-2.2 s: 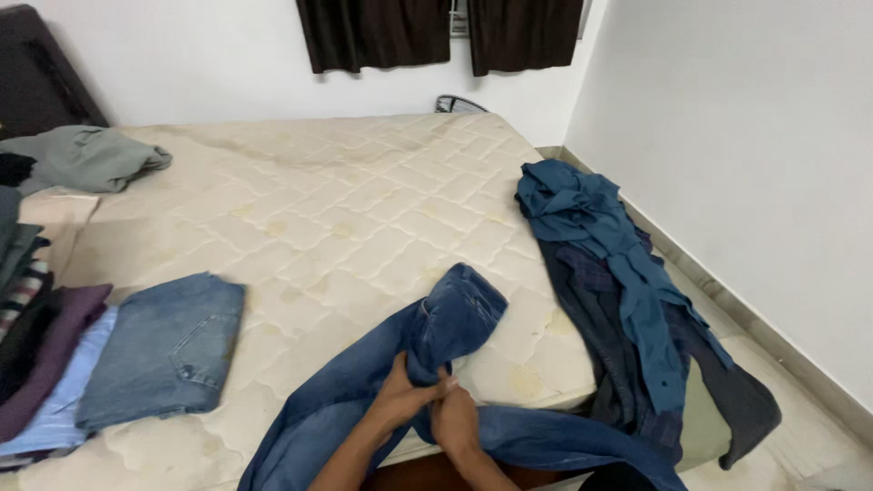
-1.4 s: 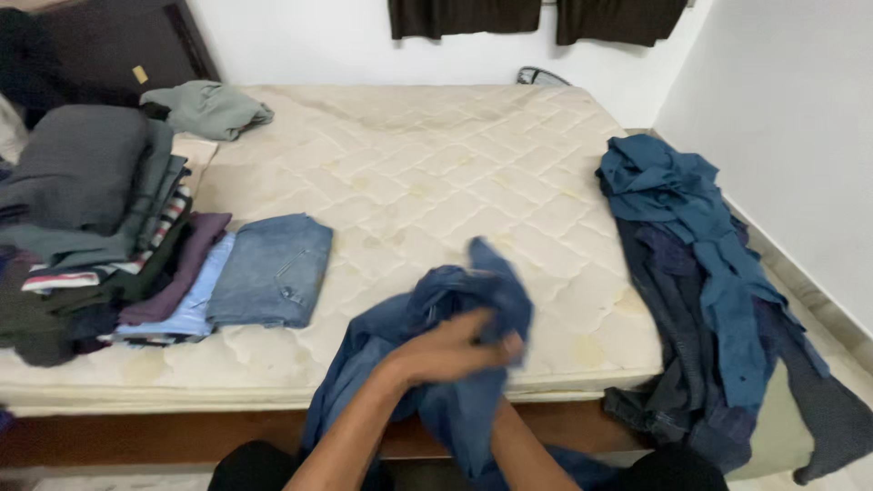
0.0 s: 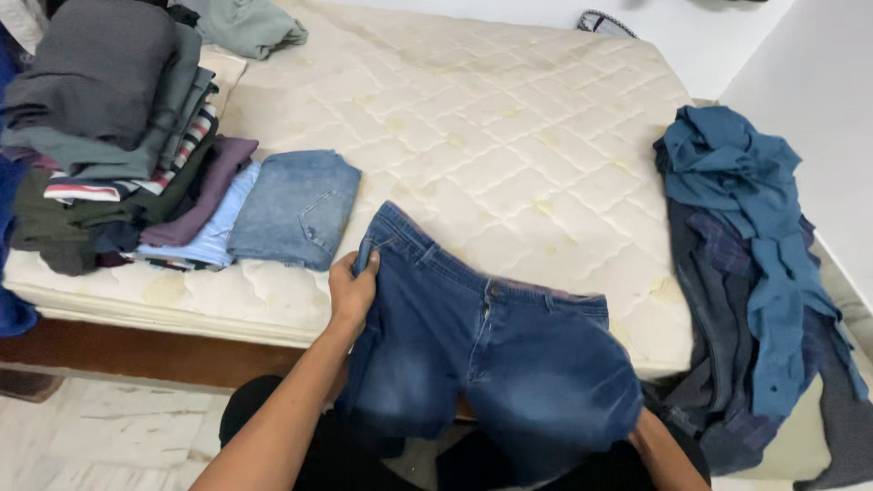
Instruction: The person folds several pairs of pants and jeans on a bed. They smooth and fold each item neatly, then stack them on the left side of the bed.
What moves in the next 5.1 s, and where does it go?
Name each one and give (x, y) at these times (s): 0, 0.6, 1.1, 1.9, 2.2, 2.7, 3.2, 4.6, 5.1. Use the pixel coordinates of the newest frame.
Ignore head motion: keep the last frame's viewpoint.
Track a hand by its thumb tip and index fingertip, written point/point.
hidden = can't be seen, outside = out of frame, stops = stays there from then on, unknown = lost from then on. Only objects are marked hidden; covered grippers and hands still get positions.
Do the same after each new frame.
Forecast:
dark blue faded jeans: (484, 355) (503, 275) (487, 257) (489, 268) (475, 272) (483, 273) (485, 275) (417, 277) (417, 286)
left hand: (377, 254)/(379, 262) (380, 174)/(380, 189) (388, 239)/(368, 233) (422, 286)/(403, 283) (539, 320)/(526, 324) (479, 287)/(463, 276) (399, 287)/(374, 240) (374, 238)/(370, 241) (370, 320)/(360, 309)
right hand: (570, 360)/(557, 361) (656, 221)/(655, 223) (582, 257)/(607, 257) (612, 310)/(601, 311) (584, 315)/(575, 303) (620, 319)/(630, 329) (585, 236)/(599, 246) (439, 289)/(455, 268) (368, 387)/(377, 332)

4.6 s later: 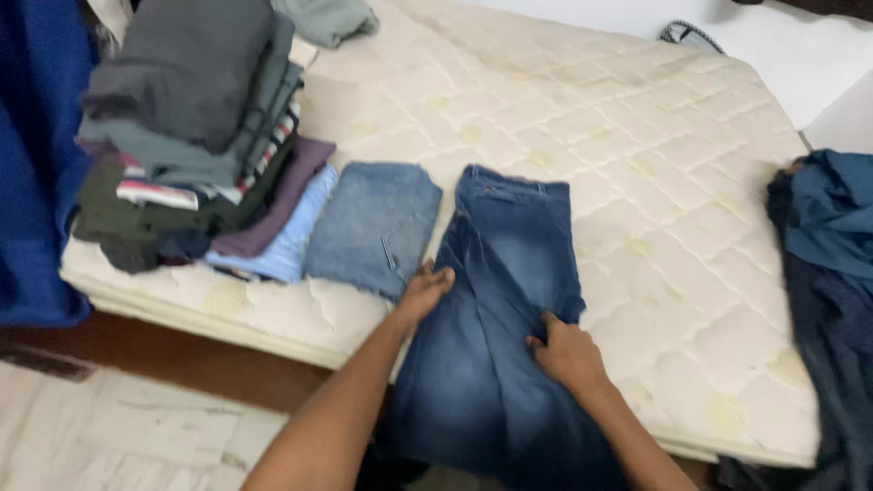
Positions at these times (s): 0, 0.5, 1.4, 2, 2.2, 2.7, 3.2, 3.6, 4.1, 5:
dark blue faded jeans: (502, 321) (506, 334) (487, 335) (496, 351) (520, 365) (522, 316) (528, 269) (533, 267) (529, 301) (531, 323)
left hand: (458, 271)/(446, 268) (446, 363)/(434, 347) (370, 419)/(375, 389) (435, 440)/(433, 406) outside/(424, 482) (468, 272)/(437, 253) (491, 200)/(482, 189) (481, 200)/(454, 203) (484, 285)/(477, 281) (483, 456)/(466, 424)
right hand: (531, 340)/(548, 316) (450, 450)/(460, 383) (516, 397)/(562, 380) (535, 416)/(534, 407) (569, 438)/(567, 446) (590, 284)/(600, 284) (569, 203)/(578, 199) (613, 215)/(607, 238) (587, 303)/(592, 301) (536, 459)/(548, 439)

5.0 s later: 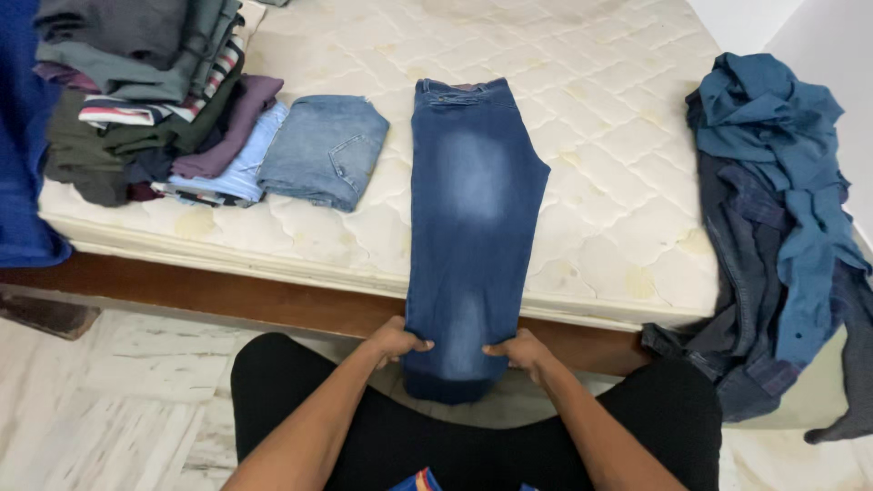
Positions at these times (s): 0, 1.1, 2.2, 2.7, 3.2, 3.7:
dark blue faded jeans: (471, 232) (466, 264) (478, 208) (477, 202) (466, 224) (469, 232)
left hand: (433, 346)/(420, 328) (445, 330)/(454, 314) (376, 231)/(419, 253) (472, 285)/(435, 265) (435, 345)/(422, 339) (437, 335)/(425, 335)
right hand: (480, 345)/(494, 334) (505, 322)/(490, 304) (606, 234)/(576, 249) (514, 267)/(543, 255) (485, 335)/(502, 339) (492, 350)/(510, 342)

